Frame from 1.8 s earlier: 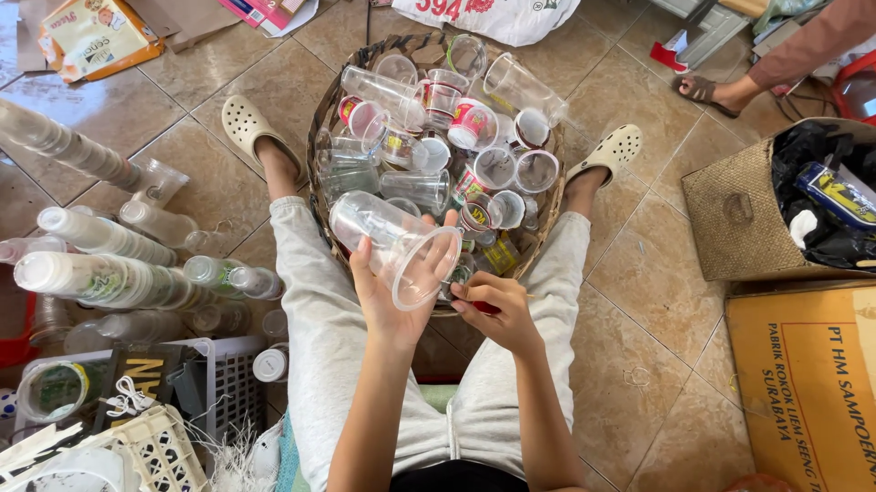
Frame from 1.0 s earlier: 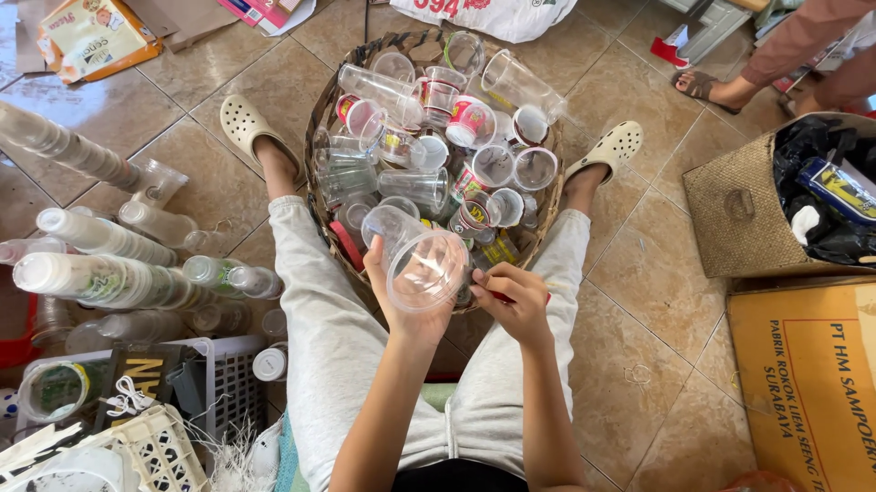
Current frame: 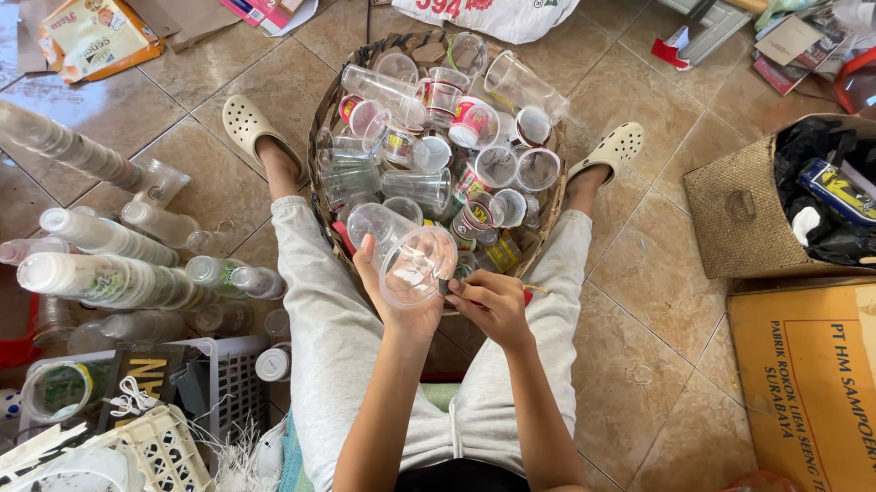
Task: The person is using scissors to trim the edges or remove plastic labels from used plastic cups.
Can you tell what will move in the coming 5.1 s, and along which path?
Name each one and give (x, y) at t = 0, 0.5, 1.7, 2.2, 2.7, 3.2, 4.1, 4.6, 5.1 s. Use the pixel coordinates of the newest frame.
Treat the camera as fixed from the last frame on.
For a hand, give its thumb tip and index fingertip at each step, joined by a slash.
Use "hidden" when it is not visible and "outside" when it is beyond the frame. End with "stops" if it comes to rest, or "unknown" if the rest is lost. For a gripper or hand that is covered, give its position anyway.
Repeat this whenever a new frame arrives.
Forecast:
large clear plastic cup: (400, 253) (406, 254) (393, 251) (385, 252) (390, 257) (398, 247) (402, 249) (411, 251) (426, 258)
red-handled cutting tool: (487, 294) (525, 290) (491, 301) (488, 297) (490, 299) (495, 291) (495, 302) (509, 299) (524, 303)
left hand: (362, 242)/(414, 234) (370, 242)/(418, 233) (346, 250)/(401, 221) (344, 253)/(394, 223) (343, 257)/(394, 227) (359, 238)/(414, 222) (365, 242)/(415, 223) (371, 236)/(431, 228) (390, 236)/(445, 234)
right hand: (449, 293)/(446, 287) (494, 278)/(499, 276) (451, 298)/(449, 294) (444, 293)/(444, 291) (451, 298)/(450, 297) (454, 289)/(452, 287) (457, 299)/(460, 301) (464, 300)/(464, 295) (477, 300)/(477, 296)

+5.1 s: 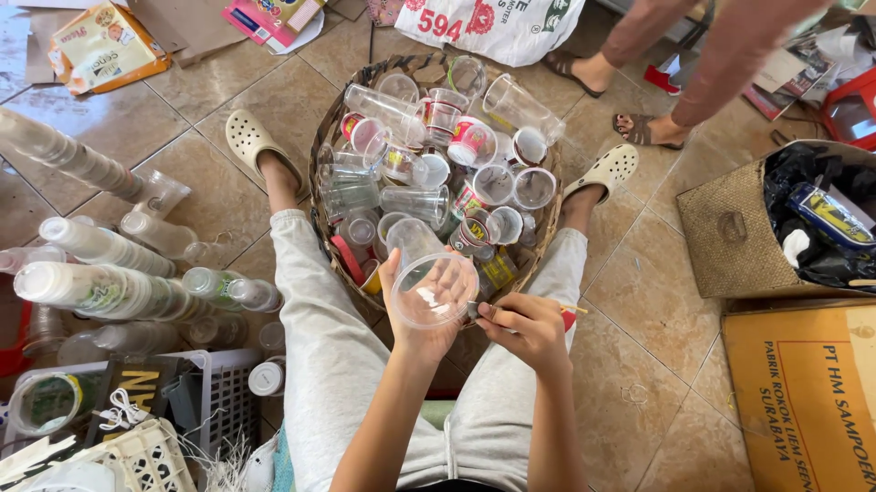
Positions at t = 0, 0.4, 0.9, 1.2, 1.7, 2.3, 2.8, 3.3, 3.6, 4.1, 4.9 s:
large clear plastic cup: (427, 272) (435, 271) (429, 270) (426, 267) (402, 249) (386, 241) (419, 255) (416, 258) (416, 257) (415, 258) (426, 265)
red-handled cutting tool: (524, 317) (560, 302) (529, 310) (526, 308) (517, 294) (509, 296) (491, 311) (483, 310) (485, 310) (502, 300) (503, 307)
left hand: (392, 250)/(446, 249) (402, 242)/(446, 253) (395, 242)/(444, 248) (392, 241)/(444, 245) (370, 242)/(417, 232) (366, 240)/(400, 219) (391, 245)/(442, 232) (380, 246)/(433, 232) (390, 254)/(431, 231) (375, 240)/(428, 235) (386, 240)/(446, 237)
right hand: (478, 314)/(478, 310) (531, 284)/(536, 288) (493, 300)/(498, 306) (495, 300)/(499, 305) (502, 289)/(491, 265) (473, 292)/(478, 285) (463, 287)/(475, 283) (449, 298)/(469, 276) (457, 291)/(477, 278) (492, 295)/(494, 262) (485, 307)/(484, 279)

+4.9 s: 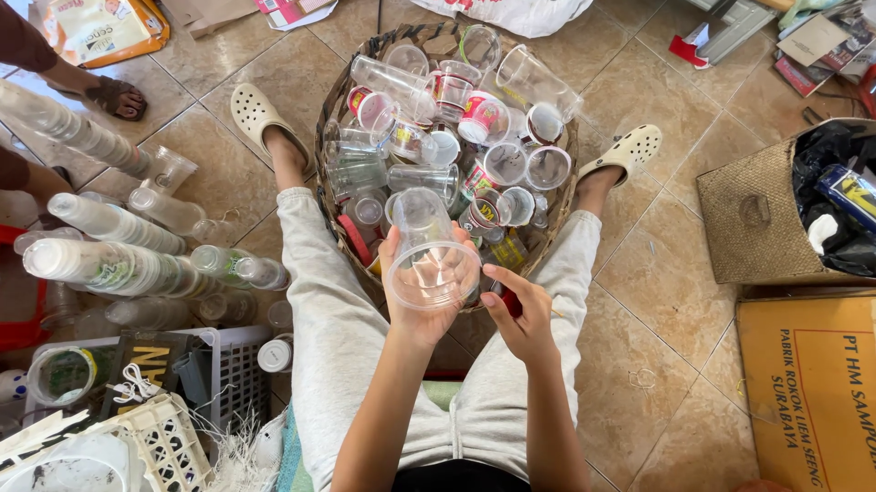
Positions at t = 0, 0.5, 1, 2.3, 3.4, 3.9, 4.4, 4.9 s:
red-handled cutting tool: (506, 295) (507, 298) (503, 299) (523, 303) (513, 324) (511, 322) (520, 321) (524, 314)
left hand: (387, 226)/(449, 223) (392, 229)/(452, 224) (381, 232)/(440, 220) (420, 252)/(424, 209) (472, 287)/(425, 210) (483, 291)/(392, 219) (481, 291)/(381, 225) (485, 284)/(379, 228)
right hand: (488, 295)/(487, 266) (494, 298)/(487, 266) (490, 294)/(485, 261) (485, 294)/(475, 274) (483, 316)/(484, 298) (484, 308)/(483, 288) (492, 311)/(489, 297) (496, 305)/(491, 294)

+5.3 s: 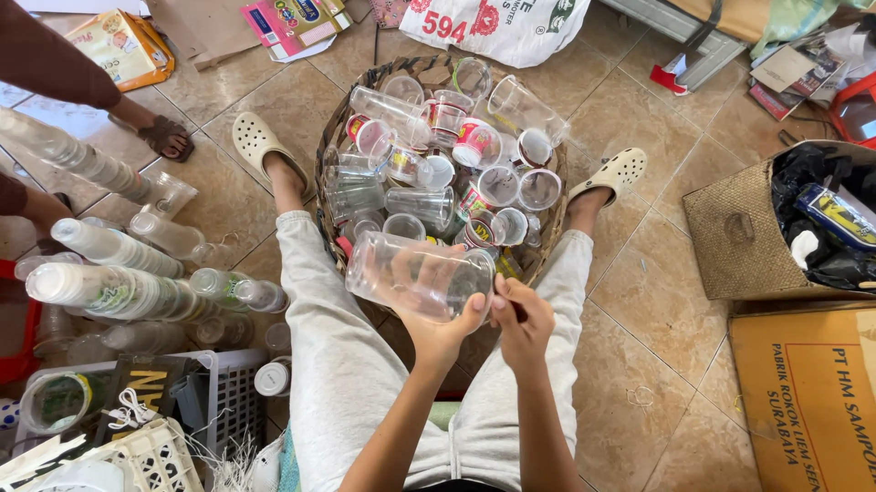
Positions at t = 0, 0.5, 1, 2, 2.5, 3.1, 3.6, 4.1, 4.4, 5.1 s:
large clear plastic cup: (420, 277) (417, 285) (424, 293) (429, 274) (422, 273) (428, 270) (435, 275) (434, 272) (433, 267) (391, 256)
red-handled cutting tool: (513, 307) (494, 316) (496, 319) (490, 319) (492, 314) (501, 309) (513, 314) (500, 318) (499, 306) (512, 318)
left hand: (490, 296)/(378, 245) (485, 289)/(420, 249) (486, 293)/(426, 250) (489, 294)/(380, 250) (475, 295)/(387, 249) (475, 293)/(403, 255) (468, 312)/(416, 254) (449, 301)/(426, 247) (461, 300)/(416, 248) (446, 287)/(344, 223)
right hand: (497, 300)/(489, 288) (507, 301)/(497, 298) (510, 298)/(503, 300) (502, 308)/(496, 309) (487, 304)/(481, 296) (481, 298)/(476, 288) (488, 300)/(486, 299) (475, 310)/(472, 301) (478, 295)/(476, 283) (517, 293)/(501, 278)

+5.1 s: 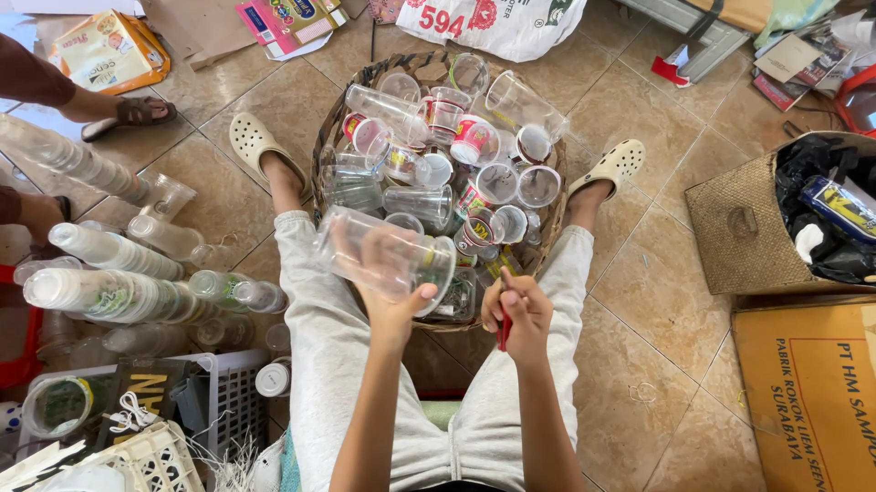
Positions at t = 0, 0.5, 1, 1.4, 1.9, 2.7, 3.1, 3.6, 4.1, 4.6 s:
large clear plastic cup: (385, 256) (356, 243) (383, 264) (395, 279) (399, 279) (439, 258) (435, 263) (429, 262) (421, 262) (419, 263)
red-handled cutting tool: (508, 316) (511, 311) (497, 312) (492, 323) (498, 322) (491, 323) (492, 323) (484, 315) (481, 314) (504, 312)
left hand: (441, 285)/(337, 223) (406, 267)/(314, 217) (443, 312)/(365, 228) (465, 311)/(408, 239) (471, 292)/(402, 239) (447, 282)/(440, 248) (441, 287)/(457, 251) (436, 284)/(446, 246) (426, 280)/(437, 245) (403, 282)/(440, 239)
right hand: (513, 290)/(497, 275) (532, 264)/(492, 254) (488, 278)/(481, 300) (461, 320)/(460, 287) (463, 314)/(475, 294) (452, 311)/(451, 299) (451, 307)/(458, 309) (451, 301)/(449, 298) (453, 301)/(451, 296) (480, 302)/(477, 293)

